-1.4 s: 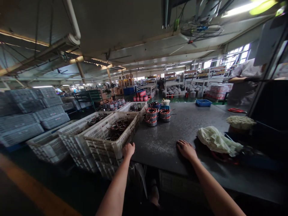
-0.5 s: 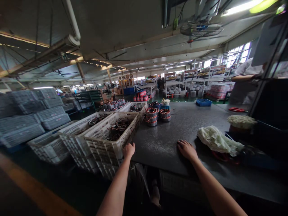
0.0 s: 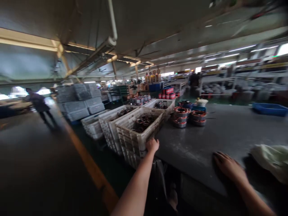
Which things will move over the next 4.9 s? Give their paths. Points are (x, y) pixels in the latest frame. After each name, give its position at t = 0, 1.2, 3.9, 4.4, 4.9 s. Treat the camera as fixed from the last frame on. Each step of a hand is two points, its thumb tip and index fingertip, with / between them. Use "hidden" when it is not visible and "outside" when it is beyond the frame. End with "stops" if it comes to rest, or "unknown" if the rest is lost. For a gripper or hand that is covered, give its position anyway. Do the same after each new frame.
right hand: (213, 157)/(212, 152) (215, 155)/(219, 152) (219, 154)/(219, 154) stops

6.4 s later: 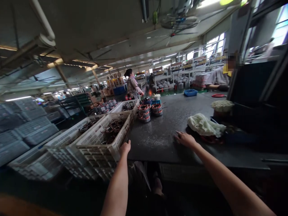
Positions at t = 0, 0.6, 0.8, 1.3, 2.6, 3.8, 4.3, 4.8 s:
right hand: (176, 137)/(176, 132) (182, 143)/(182, 137) (182, 142)/(182, 137) (182, 142)/(182, 137) (182, 142)/(182, 138) (182, 142)/(182, 137) (184, 141)/(184, 134) (184, 141)/(185, 133)

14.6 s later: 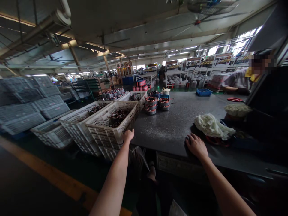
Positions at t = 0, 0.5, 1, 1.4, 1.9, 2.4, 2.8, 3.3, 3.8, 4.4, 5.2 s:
right hand: (187, 139)/(188, 136) (187, 140)/(188, 135) (187, 140)/(187, 136) (187, 140)/(187, 136) (187, 139)/(187, 136) (187, 139)/(187, 135) (187, 139)/(188, 135) (193, 141)/(191, 143) stops

